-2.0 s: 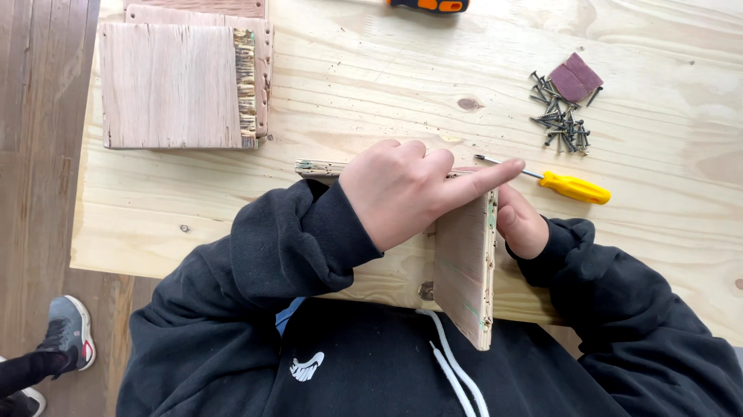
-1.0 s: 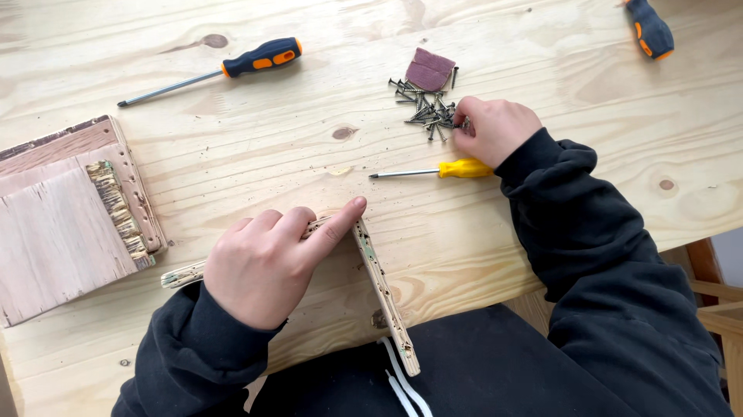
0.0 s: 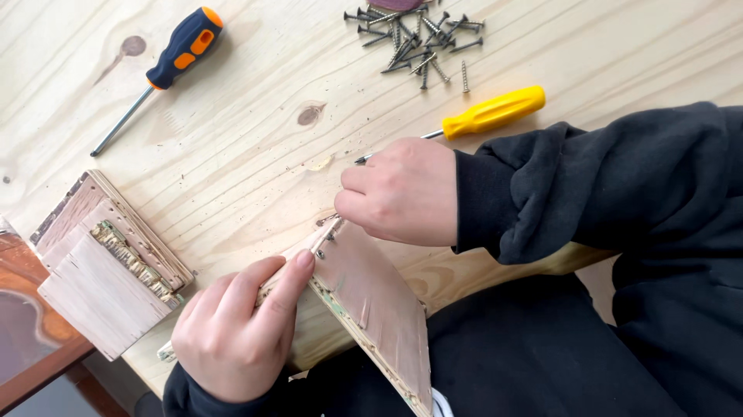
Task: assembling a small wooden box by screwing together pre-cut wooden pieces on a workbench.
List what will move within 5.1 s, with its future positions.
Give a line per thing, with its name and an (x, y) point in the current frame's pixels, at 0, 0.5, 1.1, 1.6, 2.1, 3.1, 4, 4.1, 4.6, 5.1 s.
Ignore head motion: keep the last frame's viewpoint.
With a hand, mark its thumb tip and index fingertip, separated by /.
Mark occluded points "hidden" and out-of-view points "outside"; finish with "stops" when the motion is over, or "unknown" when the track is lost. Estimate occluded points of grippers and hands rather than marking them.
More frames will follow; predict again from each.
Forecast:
yellow screwdriver: (455, 126) (455, 126) (455, 126) (455, 126) (455, 126) (451, 122) (442, 151) (441, 152) (427, 157) (418, 158)
left hand: (282, 267)/(304, 251) (289, 264)/(311, 254) (287, 264)/(309, 252) (278, 264)/(308, 250) (287, 262)/(306, 249) (255, 276)/(306, 254) (267, 270)/(304, 254) stops
right hand: (356, 207)/(373, 206) (359, 214)/(377, 215) (343, 227)/(368, 216) (353, 225)/(354, 224) (338, 229)/(357, 220) (497, 144)/(461, 108) (501, 77)/(483, 105) (499, 77)/(480, 106) (482, 80)/(465, 110) (481, 87)/(457, 106)

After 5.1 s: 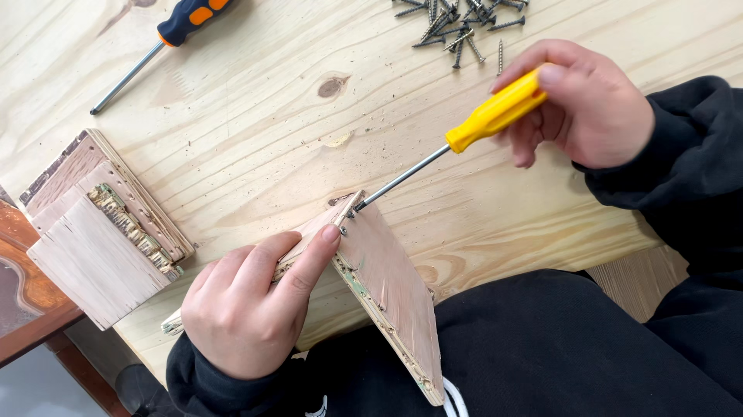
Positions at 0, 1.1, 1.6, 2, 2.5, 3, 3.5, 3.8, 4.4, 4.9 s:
yellow screwdriver: (460, 138) (485, 157) (485, 157) (485, 157) (485, 157) (485, 157) (485, 157) (480, 134) (499, 125) (495, 127)
dark metal screw: hidden hidden (432, 42) (415, 177) (377, 192) (373, 193) (379, 195) (379, 195) (381, 188) (380, 189)
left hand: (290, 245)/(331, 230) (294, 245)/(332, 227) (307, 242)/(334, 227) (318, 237)/(337, 222) (314, 236)/(335, 220) (312, 237)/(336, 220) (300, 236)/(332, 222) stops
right hand: (532, 67)/(498, 88) (471, 59)/(470, 73) (472, 46)/(473, 60) (411, 184)/(389, 180) (382, 189)/(398, 188) (373, 185)/(400, 184) (460, 199)/(479, 135) (491, 141)/(497, 116) (513, 132)/(493, 114) (509, 133)/(492, 115)

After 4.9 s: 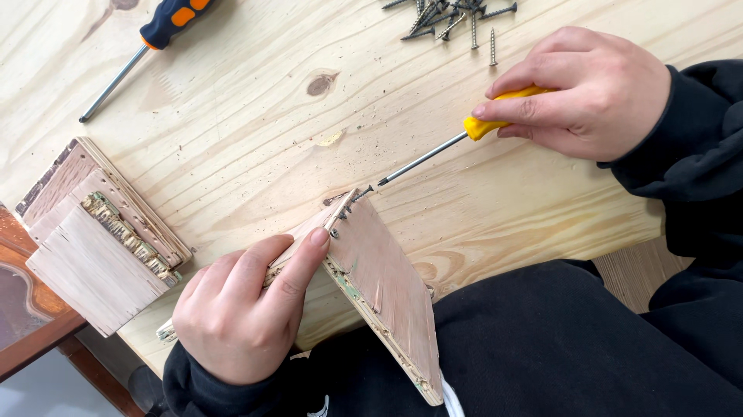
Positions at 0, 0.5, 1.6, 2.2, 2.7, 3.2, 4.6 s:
yellow screwdriver: (475, 127) (477, 129) (484, 137) (484, 147) (480, 144) (475, 135) (463, 119)
right hand: (497, 129)/(479, 111) (498, 129)/(479, 110) (511, 145)/(483, 114) (509, 154)/(478, 125) (506, 151)/(479, 121) (511, 141)/(487, 109) (534, 71)/(508, 43)

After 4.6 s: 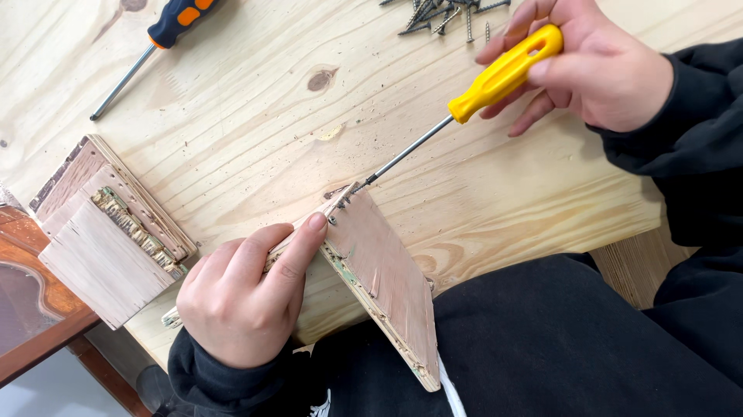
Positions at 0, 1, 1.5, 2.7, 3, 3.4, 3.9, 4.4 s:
yellow screwdriver: (461, 109) (461, 113) (463, 118) (458, 119) (460, 119) (455, 113) (470, 96) (470, 105)
left hand: (300, 225)/(318, 217) (299, 229)/(319, 218) (291, 229)/(316, 218) (301, 229)/(320, 218) (290, 236)/(323, 218) (294, 233)/(251, 190) (310, 275)/(333, 226) (315, 267)/(357, 215)
right hand: (531, 65)/(506, 38) (539, 70)/(523, 22) (510, 68)/(514, 65) (516, 97)/(516, 42) (514, 79)/(517, 62) (515, 83)/(505, 50) (520, 70)/(512, 45) (548, 67)/(541, 29)

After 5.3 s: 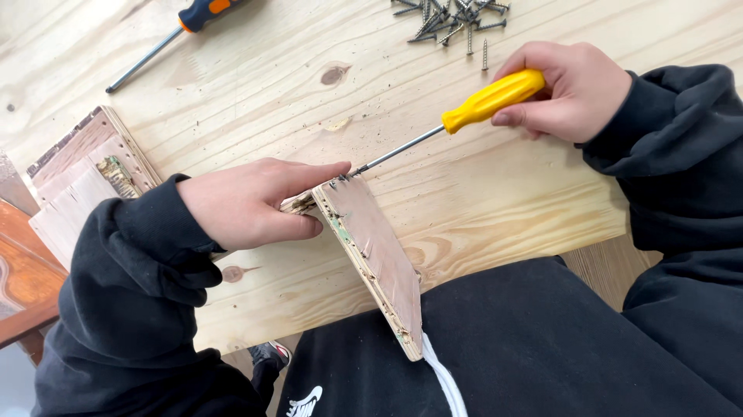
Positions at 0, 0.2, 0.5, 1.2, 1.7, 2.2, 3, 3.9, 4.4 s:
right hand: (497, 114)/(494, 79) (504, 112)/(499, 103) (494, 76)/(487, 62) (501, 79)/(498, 78) (500, 64)/(489, 82) (500, 70)/(493, 63) (496, 74)/(491, 76) (493, 66)/(504, 107) (491, 72)/(493, 85)

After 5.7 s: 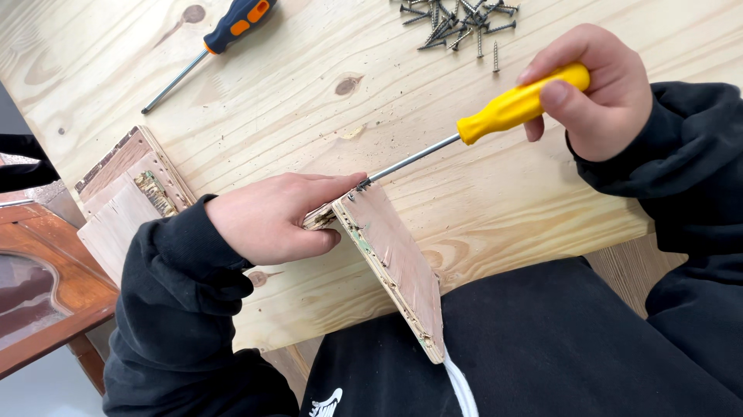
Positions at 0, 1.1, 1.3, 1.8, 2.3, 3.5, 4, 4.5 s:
yellow screwdriver: (469, 130) (477, 143) (480, 157) (474, 135) (458, 130) (467, 111) stops
right hand: (548, 79)/(534, 71) (569, 116)/(549, 91) (575, 153)/(546, 123) (561, 120)/(533, 93) (501, 57)/(512, 99) (487, 37)/(492, 43) (474, 40)/(498, 21) (499, 29)/(500, 18)

